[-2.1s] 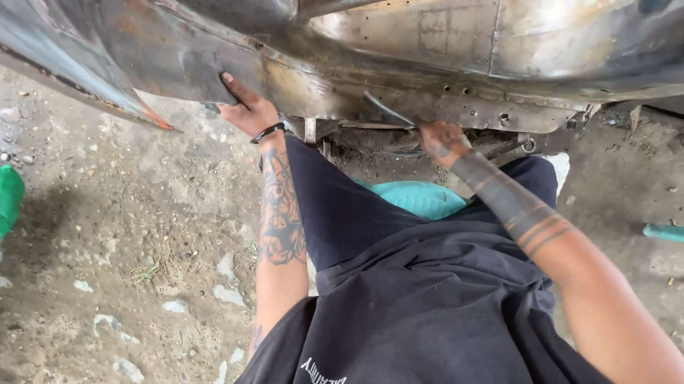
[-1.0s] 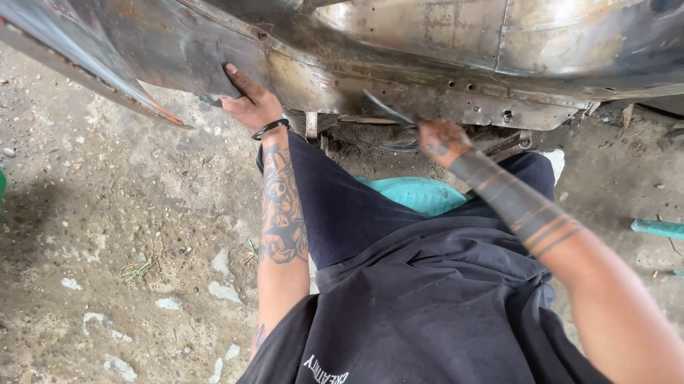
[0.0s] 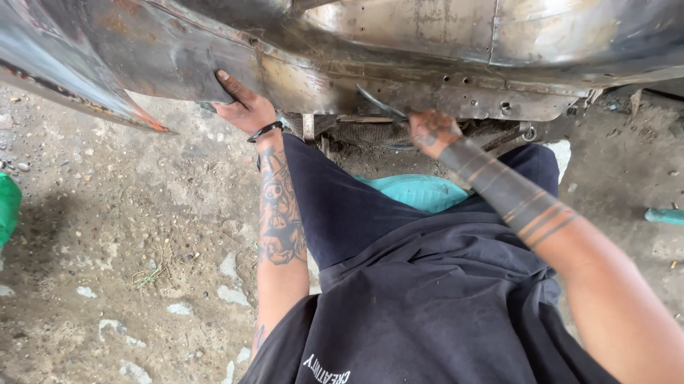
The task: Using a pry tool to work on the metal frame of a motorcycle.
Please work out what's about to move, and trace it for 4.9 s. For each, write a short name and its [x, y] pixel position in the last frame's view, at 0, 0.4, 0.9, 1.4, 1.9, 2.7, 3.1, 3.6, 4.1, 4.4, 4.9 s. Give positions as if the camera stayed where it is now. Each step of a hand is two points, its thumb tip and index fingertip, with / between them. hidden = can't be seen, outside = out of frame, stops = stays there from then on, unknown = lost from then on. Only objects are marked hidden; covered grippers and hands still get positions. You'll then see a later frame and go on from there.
wire brush with red handle: [390, 110] [376, 110] [364, 97] [367, 100] [381, 109] [384, 110] [378, 107] [372, 102] [353, 100] [371, 110] [368, 106]
right hand: [398, 124]/[411, 127] [387, 123]/[391, 117] [381, 119]/[379, 99] [383, 119]/[385, 108] [394, 128]/[395, 112] [402, 134]/[399, 113] [394, 128]/[392, 111] [384, 124]/[385, 103] [387, 123]/[388, 129] [408, 121]/[411, 130] [398, 118]/[406, 129]

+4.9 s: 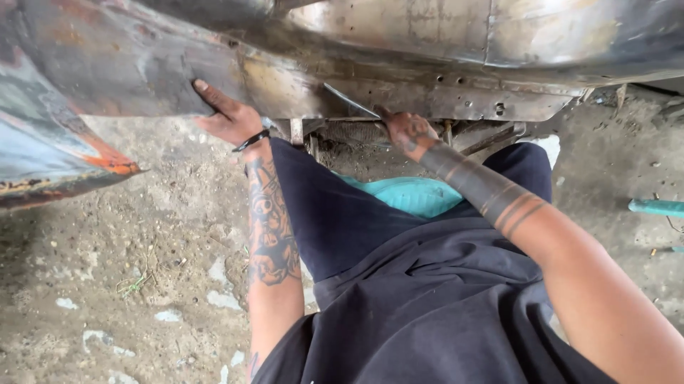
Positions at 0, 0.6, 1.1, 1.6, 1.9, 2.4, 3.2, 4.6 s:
wire brush with red handle: [361, 108] [343, 104] [365, 113] [437, 122] [369, 117] [383, 117] [378, 118] [384, 127]
right hand: [392, 120]/[400, 131] [355, 113]/[375, 123] [351, 133]/[357, 121] [429, 135]/[442, 136] [383, 143]/[390, 133] [401, 123]/[399, 121] [393, 142]/[392, 123] [386, 146]/[394, 135]

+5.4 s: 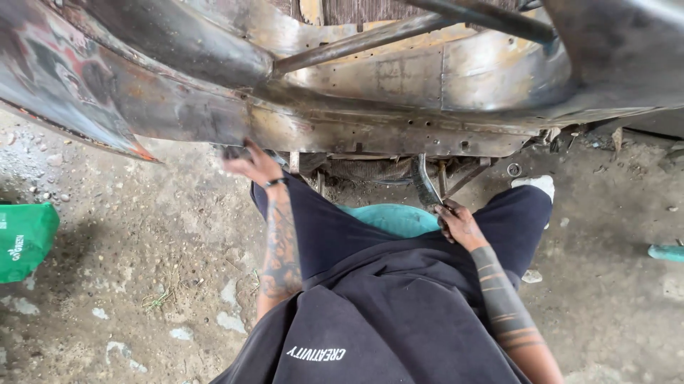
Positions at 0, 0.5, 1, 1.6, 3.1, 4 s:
wire brush with red handle: [430, 190] [438, 178] [437, 187] [455, 179] [372, 130] [376, 128]
left hand: [248, 138]/[224, 148] [350, 169]/[339, 141] [350, 175]/[350, 150] [340, 176]/[329, 150] [356, 173]/[331, 141] [357, 175]/[329, 144]
right hand: [436, 208]/[437, 214] [436, 204]/[437, 204] [454, 210]/[439, 209] [459, 196]/[459, 200] [384, 140]/[383, 134] [389, 138]/[396, 132]

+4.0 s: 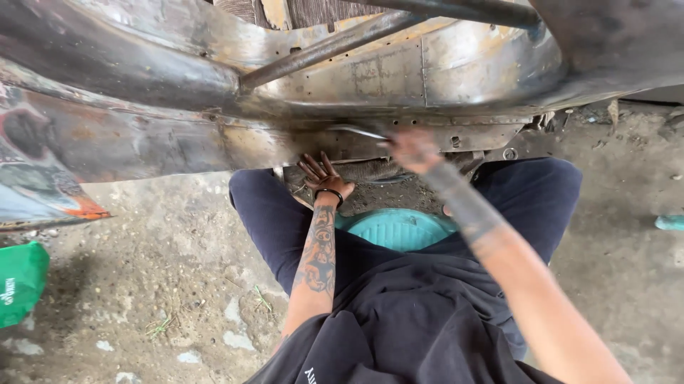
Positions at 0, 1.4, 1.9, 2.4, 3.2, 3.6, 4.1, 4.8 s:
wire brush with red handle: [368, 133] [492, 149] [440, 148] [567, 153] [492, 150] [540, 138] [540, 139] [521, 135]
left hand: [353, 181]/[320, 152] [352, 181]/[317, 152] [344, 182]/[316, 150] [342, 187]/[317, 154] [350, 181]/[315, 152] [350, 185]/[316, 152] [346, 187]/[313, 154] [342, 191]/[306, 157]
right hand: [383, 143]/[389, 135] [513, 169]/[522, 166] [448, 165]/[458, 157] [575, 168]/[575, 164] [502, 165]/[509, 162] [552, 152]/[561, 152] [557, 150]/[559, 141] [544, 144]/[547, 139]

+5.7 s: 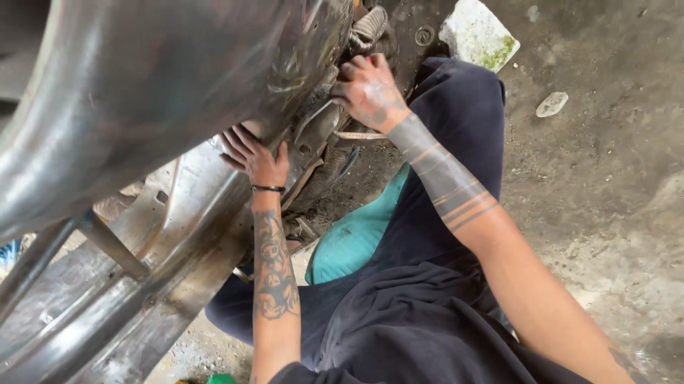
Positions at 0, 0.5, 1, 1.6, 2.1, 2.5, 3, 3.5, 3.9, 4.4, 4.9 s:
wire brush with red handle: [323, 107] [342, 77] [343, 78] [349, 85] [337, 91] [332, 86] [358, 60] [363, 59] [357, 70] [329, 105] [321, 108]
left hand: [285, 139]/[232, 125] [281, 163]/[237, 127] [282, 160]/[234, 123] [283, 159]/[237, 124] [282, 159]/[237, 121] [282, 160]/[237, 122] [284, 161]/[236, 121] [285, 160]/[236, 121] [281, 158]/[232, 122] [270, 152]/[224, 126] [270, 161]/[232, 147]
right hand: [335, 95]/[335, 90] [354, 71]/[353, 68] [359, 71]/[359, 64] [369, 77]/[375, 68] [351, 84]/[357, 74] [348, 76]/[349, 67] [383, 50]/[384, 40] [386, 55]/[393, 44] [376, 66]/[383, 58] [344, 106]/[346, 92] [333, 98]/[338, 87]

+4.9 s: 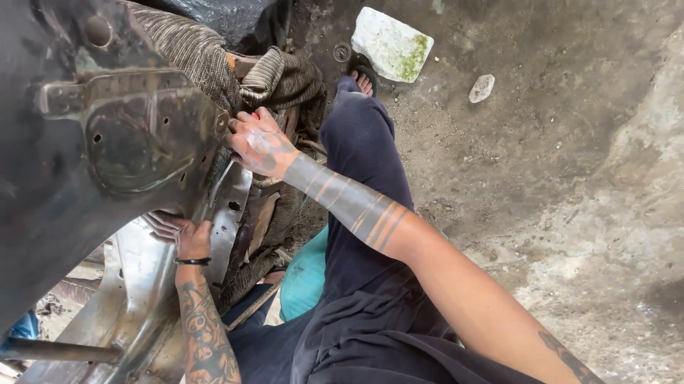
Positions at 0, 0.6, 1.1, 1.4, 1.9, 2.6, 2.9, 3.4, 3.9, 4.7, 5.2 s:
wire brush with red handle: [223, 171] [227, 155] [232, 185] [226, 189] [240, 199] outside [5, 191] hidden hidden hidden hidden
left hand: [210, 219]/[171, 215] [213, 210]/[157, 202] [239, 195]/[199, 185] [223, 204]/[200, 186] [240, 201]/[239, 192] outside outside outside outside outside outside
right hand: [233, 158]/[235, 147] [241, 150]/[242, 136] [243, 182]/[246, 169] [237, 183]/[229, 161] [252, 196]/[255, 170] outside [40, 265]/[140, 248] unknown

